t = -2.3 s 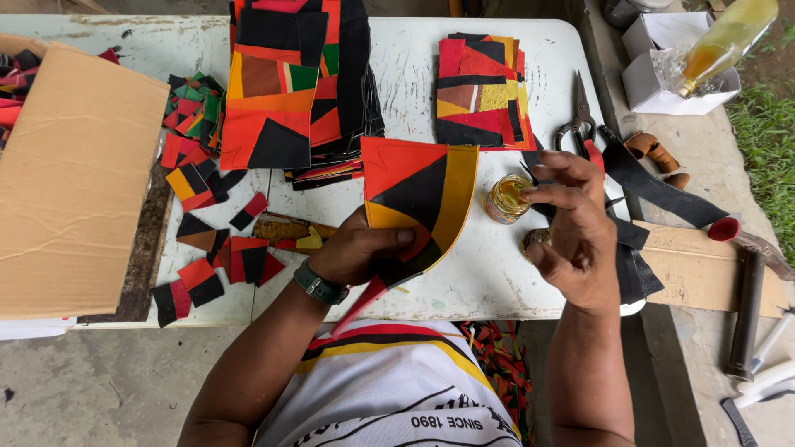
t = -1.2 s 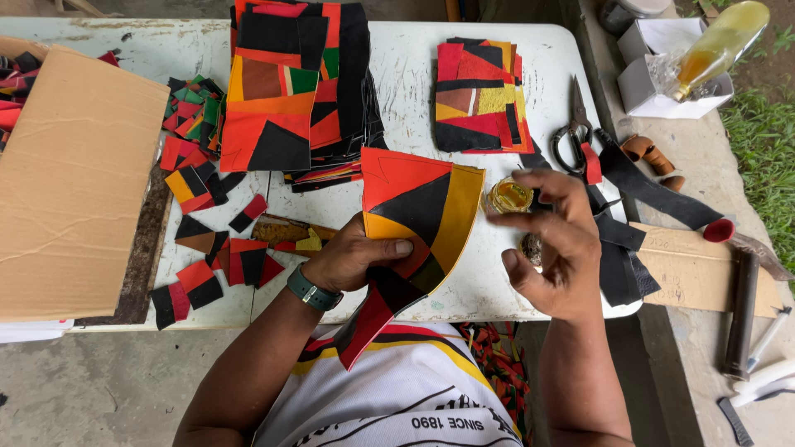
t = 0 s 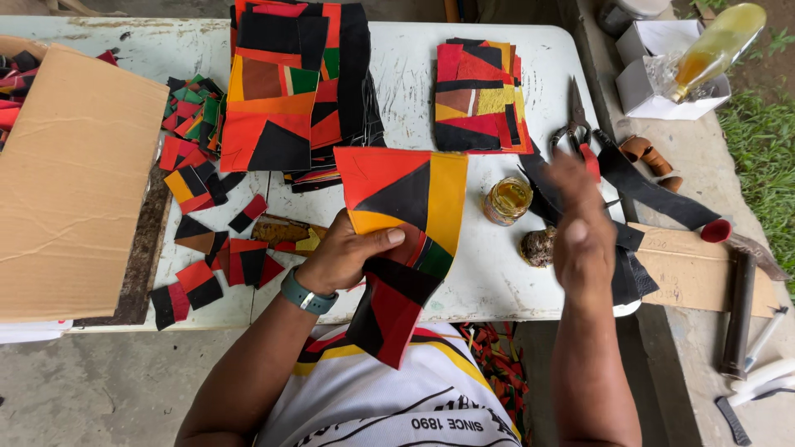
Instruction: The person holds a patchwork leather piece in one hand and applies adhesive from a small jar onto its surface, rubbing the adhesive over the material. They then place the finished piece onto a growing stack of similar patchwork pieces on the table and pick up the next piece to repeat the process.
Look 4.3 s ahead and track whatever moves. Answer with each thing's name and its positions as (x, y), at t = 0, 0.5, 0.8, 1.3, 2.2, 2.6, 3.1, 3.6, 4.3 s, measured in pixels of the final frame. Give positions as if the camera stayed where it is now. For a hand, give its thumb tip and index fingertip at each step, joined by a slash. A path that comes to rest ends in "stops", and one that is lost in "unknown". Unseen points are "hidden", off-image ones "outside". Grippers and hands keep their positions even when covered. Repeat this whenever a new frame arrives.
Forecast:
patchwork leather piece with orange, yellow and black triangle pattern: (405, 241) (407, 238) (398, 229) (404, 227) (423, 214) (422, 212) (413, 200) (415, 224) (406, 227)
left hand: (399, 233)/(405, 213) (406, 233)/(410, 205) (391, 226)/(400, 204) (402, 236)/(404, 212) (433, 225)/(439, 212) (428, 221)/(433, 205) (416, 209)/(421, 189) (419, 245)/(436, 216) (410, 245)/(428, 219)
right hand: (563, 228)/(546, 162) (507, 264)/(474, 206) (493, 262)/(500, 213) (500, 242)/(511, 207) (516, 281)/(496, 212) (505, 270)/(492, 204) (493, 273)/(481, 215) (487, 254)/(481, 209) (483, 256)/(467, 215)

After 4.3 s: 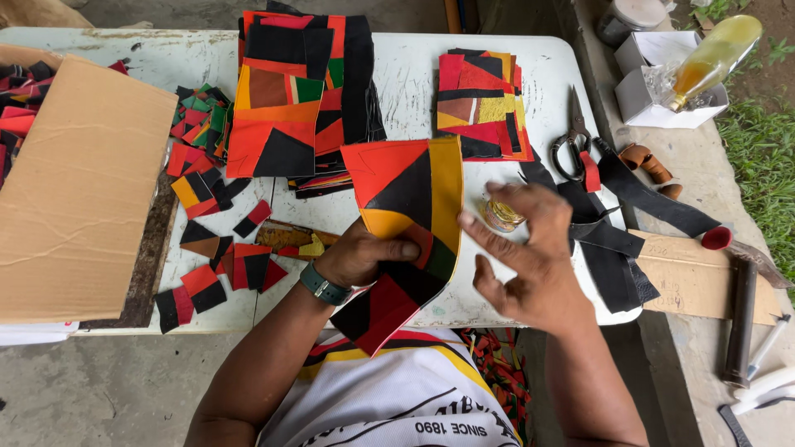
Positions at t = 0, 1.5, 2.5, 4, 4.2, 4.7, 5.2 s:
patchwork leather piece with orange, yellow and black triangle pattern: (407, 233) (416, 222) (397, 198) (408, 189) (397, 178) (394, 196) (408, 192)
left hand: (412, 251)/(429, 225) (429, 240)/(436, 223) (415, 216)/(418, 198) (426, 240)/(431, 202) (416, 233)/(419, 195) (405, 248)/(409, 204) (426, 240)/(427, 193)
right hand: (483, 261)/(467, 221) (505, 273)/(494, 219) (492, 291)/(497, 230) (499, 274)/(497, 211) (506, 284)/(508, 249) (497, 244)/(504, 209) (544, 274)/(534, 230)

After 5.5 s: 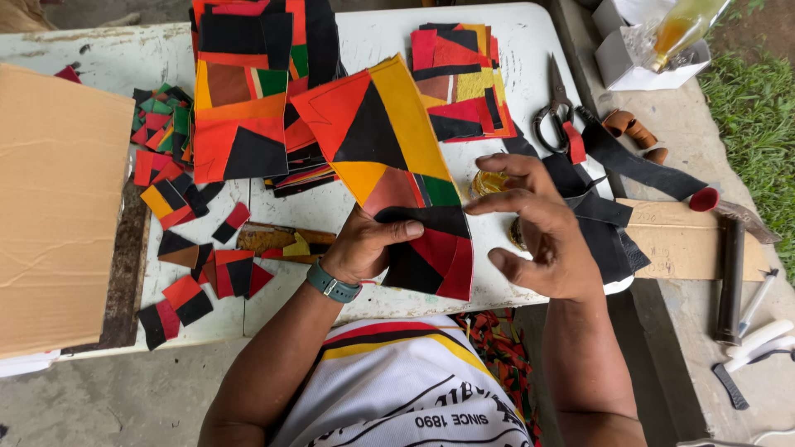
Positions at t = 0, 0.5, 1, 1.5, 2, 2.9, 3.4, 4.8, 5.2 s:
patchwork leather piece with orange, yellow and black triangle pattern: (395, 180) (376, 172) (363, 168) (348, 158) (395, 167) (377, 139) (372, 142) (399, 182) (405, 202)
left hand: (419, 228)/(417, 183) (407, 219)/(401, 175) (395, 210)/(385, 184) (385, 198)/(371, 168) (408, 225)/(420, 178) (403, 192)/(405, 150) (400, 193)/(402, 155) (406, 236)/(421, 194) (411, 239)/(414, 199)
right hand: (492, 259)/(474, 216) (497, 274)/(479, 233) (491, 279)/(475, 229) (481, 292)/(468, 229) (466, 266)/(463, 205) (436, 322)/(422, 282) (433, 309)/(432, 270) (457, 261)/(454, 212) (482, 213)/(547, 108)

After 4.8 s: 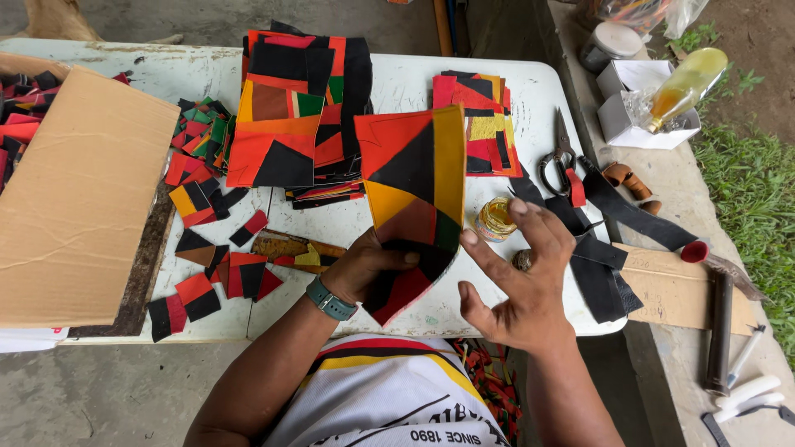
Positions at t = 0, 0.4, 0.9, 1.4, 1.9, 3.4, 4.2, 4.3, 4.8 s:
patchwork leather piece with orange, yellow and black triangle pattern: (414, 209) (417, 228) (439, 237) (434, 264) (469, 23) (469, 127) stops
patchwork leather piece with black end and brown, green and orange patches: (281, 112) (281, 112) (281, 112) (281, 112) (281, 112) (284, 110) (278, 132) (282, 135) (368, 236)
left hand: (415, 259)/(432, 222) (419, 262)/(425, 226) (413, 212)/(411, 165) (426, 204)/(428, 187) (461, 24)/(455, 18) (296, 100)/(254, 67) (270, 131)/(266, 115) (276, 130)/(275, 112) (367, 214)/(378, 188)
right hand: (462, 284)/(465, 238) (488, 244)/(553, 157) (461, 276)/(528, 184) (488, 262)/(558, 190) (518, 278)/(589, 220) (528, 278)/(582, 231) (497, 259)/(501, 227) (497, 257)/(500, 228) (514, 266)/(515, 228)

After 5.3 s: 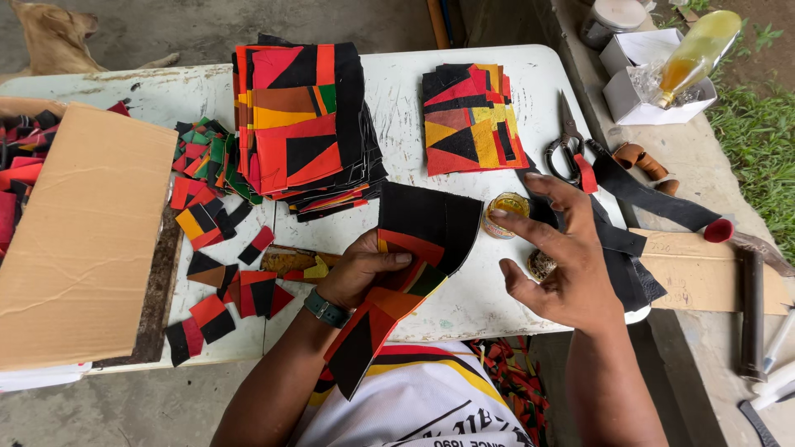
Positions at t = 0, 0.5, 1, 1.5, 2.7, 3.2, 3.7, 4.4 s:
patchwork leather piece with black end and brown, green and orange patches: (404, 273) (405, 276) (404, 277) (402, 279) (417, 272) (415, 270) (417, 296) (426, 244)
left hand: (406, 257)/(418, 236) (407, 259)/(419, 238) (405, 261)/(417, 243) (394, 262)/(406, 242) (419, 254)/(432, 239) (419, 252)/(433, 236) (408, 279)/(425, 247) (419, 267)/(428, 232)
right hand: (507, 265)/(499, 222) (501, 266)/(490, 225) (486, 292)/(473, 245) (520, 247)/(516, 217) (500, 290)/(481, 243) (474, 294)/(467, 235) (518, 255)/(518, 210) (510, 250)/(510, 218)

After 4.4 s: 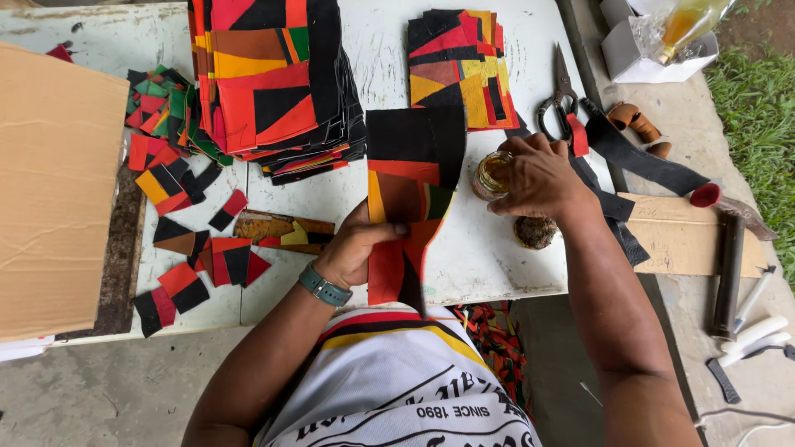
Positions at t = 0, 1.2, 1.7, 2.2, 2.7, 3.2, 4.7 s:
patchwork leather piece with black end and brown, green and orange patches: (409, 206) (429, 190) (429, 187) (425, 177) (419, 171) (401, 182) (427, 164)
left hand: (401, 230)/(411, 194) (422, 217)/(433, 184) (423, 211)/(433, 175) (425, 204)/(434, 170) (420, 198)/(423, 167) (401, 212)/(401, 169) (430, 194)/(434, 157)
right hand: (496, 213)/(497, 180) (498, 254)/(490, 199) (490, 243)/(487, 187) (470, 255)/(458, 211) (477, 248)/(468, 209) (492, 211)/(494, 180) (493, 248)/(487, 197)

